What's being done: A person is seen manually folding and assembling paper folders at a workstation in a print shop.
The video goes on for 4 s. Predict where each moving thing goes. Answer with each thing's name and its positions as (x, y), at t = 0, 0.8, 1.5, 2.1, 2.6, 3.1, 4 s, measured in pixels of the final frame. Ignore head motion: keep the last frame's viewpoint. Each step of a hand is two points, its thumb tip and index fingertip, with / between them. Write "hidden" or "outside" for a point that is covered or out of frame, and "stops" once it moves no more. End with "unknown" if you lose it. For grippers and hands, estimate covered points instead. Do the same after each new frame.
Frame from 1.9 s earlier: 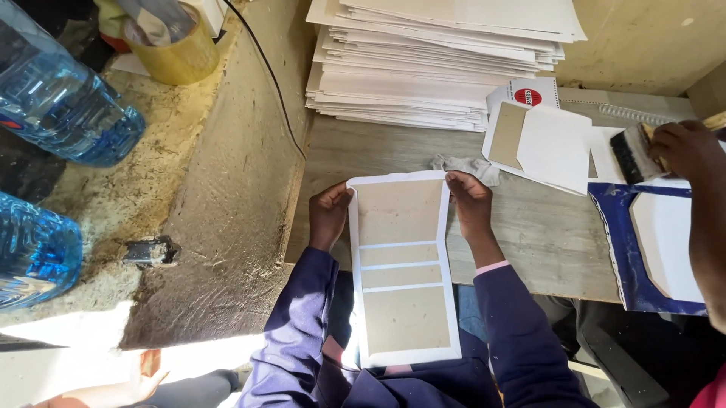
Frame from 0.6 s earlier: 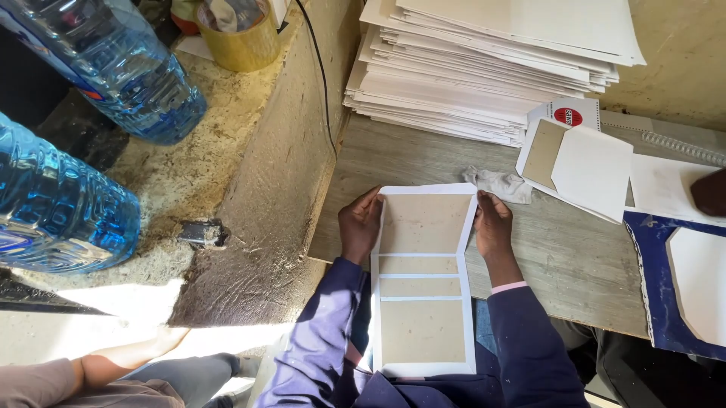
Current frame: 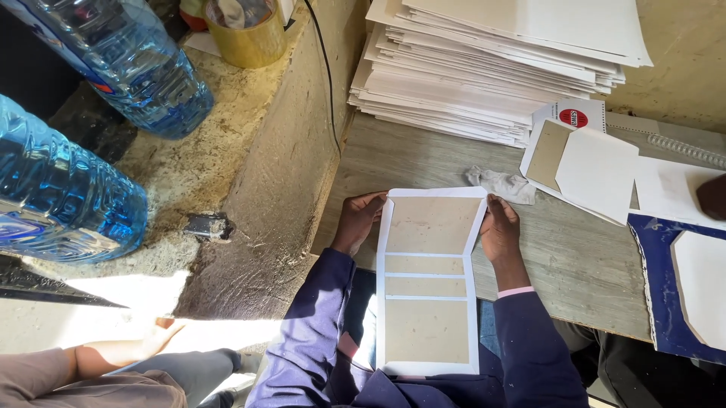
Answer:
white paper folder cover with cardboard panels: (428, 280) (426, 276) (425, 280) (426, 278) (428, 278) (428, 276) (456, 172)
crumpled white cloth: (501, 185) (501, 185) (501, 185) (480, 176) (424, 202) (417, 191) (533, 231)
left hand: (385, 198)/(392, 190) (388, 189)/(391, 187) (400, 203)/(405, 197) (403, 203)/(405, 201) (404, 206)/(405, 204) (384, 227)/(383, 228) (463, 235)/(480, 189)
right hand: (489, 196)/(489, 197) (409, 208)/(419, 190) (423, 209)/(441, 190) (478, 179)/(475, 171) (435, 203)/(431, 201) (426, 193)/(425, 192) (541, 243)/(540, 241)

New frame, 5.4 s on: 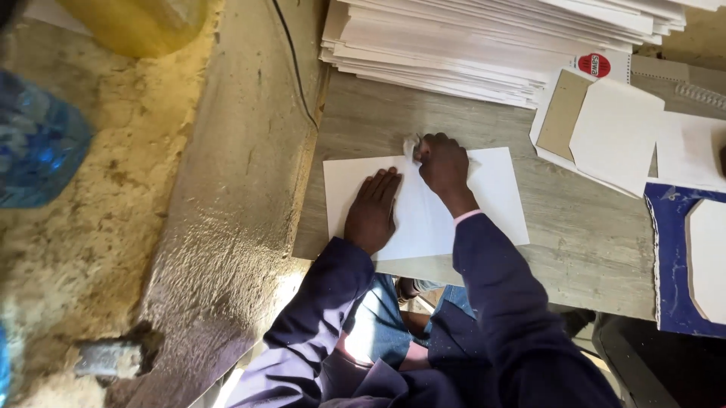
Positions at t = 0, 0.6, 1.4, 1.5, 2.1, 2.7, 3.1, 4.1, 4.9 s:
white paper folder cover with cardboard panels: (424, 206) (422, 204) (419, 204) (420, 204) (432, 205) (423, 208) (431, 203) (432, 199) (455, 260)
crumpled white cloth: (414, 148) (388, 159) (430, 210) (477, 174) (349, 179) (427, 180) (407, 150) (422, 218) (326, 213)
left hand: (394, 197)/(397, 173) (382, 194)/(377, 170) (390, 196)/(382, 172) (389, 198)/(383, 175) (454, 231)/(450, 207) (365, 215)/(362, 186) (430, 238)/(429, 213) (377, 218)/(373, 192) (324, 211)/(329, 203)
right hand: (423, 158)/(426, 160) (403, 171)/(402, 170) (453, 206)/(450, 207) (482, 190)/(479, 189) (361, 183)/(362, 183) (430, 200)/(428, 204) (410, 165)/(413, 162) (427, 234)/(431, 231) (432, 320)/(431, 280)

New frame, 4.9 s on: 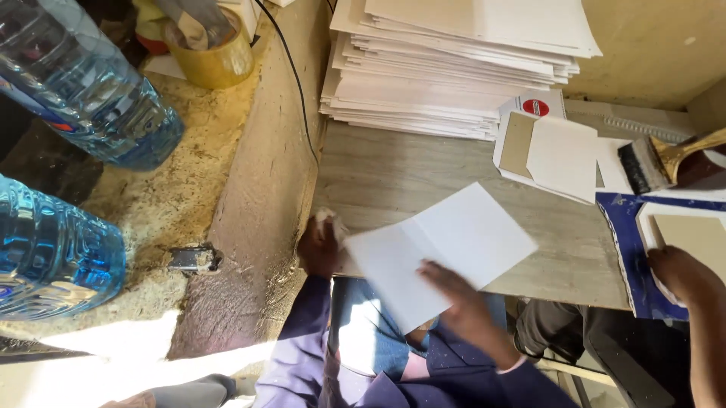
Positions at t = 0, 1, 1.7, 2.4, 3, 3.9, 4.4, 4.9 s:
white paper folder cover with cardboard panels: (440, 252) (489, 8) stops
crumpled white cloth: (329, 223) (368, 161) (379, 150) stops
white paper folder cover with cardboard panels: (548, 155) (547, 160) (531, 209) (452, 264) (430, 258) (421, 242) stops
left hand: (327, 222)/(331, 218) (386, 164)/(339, 145) (450, 290)/(452, 305) (400, 265)/(399, 245) (361, 202)/(357, 199) (400, 199)/(396, 186) (413, 208)/(416, 197) (417, 215)/(417, 197)
right hand: (427, 310)/(422, 272) (562, 154)/(592, 151) (556, 237)/(555, 240) (534, 255)/(506, 250) (508, 219)/(504, 217) (457, 211)/(468, 195) (420, 213)/(426, 190) (421, 216)/(425, 204)

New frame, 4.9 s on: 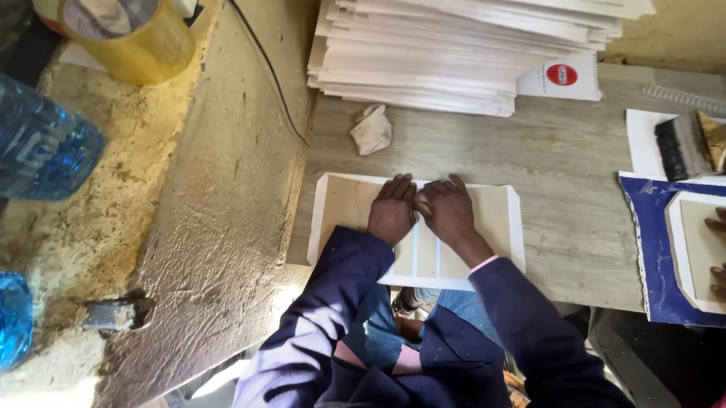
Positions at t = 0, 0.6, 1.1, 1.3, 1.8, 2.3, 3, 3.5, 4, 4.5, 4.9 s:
crumpled white cloth: (371, 130) (371, 130) (371, 130) (371, 130) (492, 174) (423, 166) (340, 124) stops
white paper folder cover with cardboard panels: (416, 232) (414, 231) (419, 229) (422, 233) (418, 234) (418, 233) (416, 229) (425, 298) (467, 246) (419, 219) (419, 226)
left hand: (414, 202)/(415, 182) (409, 198)/(413, 188) (378, 194)/(369, 170) (374, 191)/(370, 177) (364, 195)/(364, 183) (365, 192)/(365, 183) (398, 307)/(386, 316) (375, 254)/(364, 253) (389, 280)/(385, 265) (350, 169)/(347, 164) (406, 200)/(407, 188)
right hand: (418, 203)/(423, 188) (432, 204)/(448, 184) (449, 198)/(470, 186) (406, 164)/(406, 146) (485, 192)/(492, 194) (425, 190)/(418, 181) (376, 176)/(385, 153) (379, 244)/(373, 192) (529, 167)/(527, 146) (468, 192)/(482, 176) (415, 199)/(424, 174)

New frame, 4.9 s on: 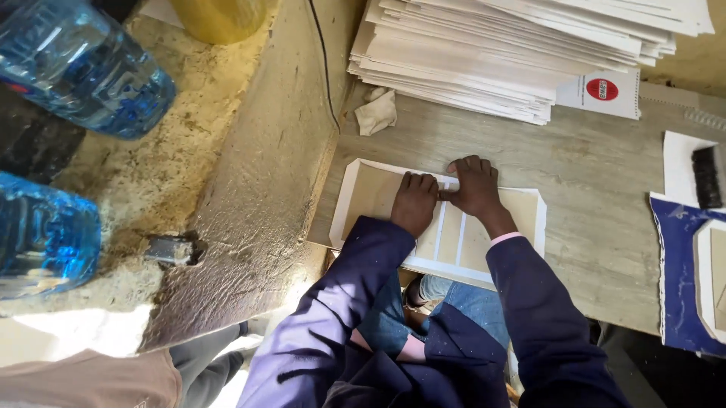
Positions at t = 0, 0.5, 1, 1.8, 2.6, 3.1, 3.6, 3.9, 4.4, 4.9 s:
crumpled white cloth: (375, 112) (375, 112) (375, 112) (375, 112) (483, 173) (418, 159) (419, 123) stops
white paper folder cover with cardboard panels: (439, 223) (440, 226) (440, 226) (443, 227) (439, 227) (440, 231) (440, 225) (447, 235) (432, 284) (436, 262)
left hand: (430, 196)/(433, 184) (436, 199)/(441, 182) (434, 197)/(440, 187) (398, 183)/(395, 171) (394, 182)/(392, 166) (392, 182)/(392, 171) (411, 228)/(395, 235) (374, 279)/(371, 275) (365, 202)/(375, 201) (399, 160)/(401, 154)
right hand: (438, 196)/(451, 173) (443, 199)/(448, 188) (455, 204)/(476, 191) (478, 208)/(494, 197) (469, 195)/(473, 193) (415, 184)/(414, 181) (419, 157)/(410, 143) (452, 198)/(461, 192) (470, 194)/(462, 190) (505, 174)/(504, 170)

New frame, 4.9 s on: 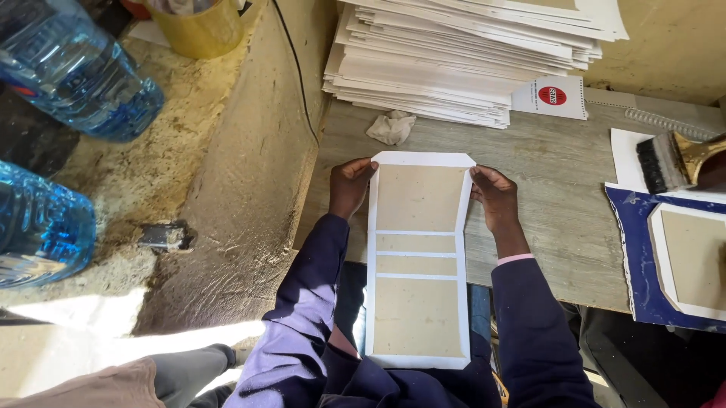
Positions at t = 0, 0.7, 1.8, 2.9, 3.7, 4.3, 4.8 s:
crumpled white cloth: (391, 128) (391, 128) (391, 128) (391, 128) (391, 128) (447, 164) (503, 164)
left hand: (374, 162)/(376, 157) (379, 158)/(380, 152) (376, 172)/(379, 165) (386, 191)/(383, 186) (389, 186)/(391, 169) (386, 189)/(386, 183) (365, 192)/(371, 182)
right hand: (472, 169)/(471, 166) (487, 171)/(482, 167) (481, 173)/(480, 175) (393, 188)/(401, 175) (408, 189)/(426, 184) (457, 187)/(451, 180) (381, 314)/(380, 327)

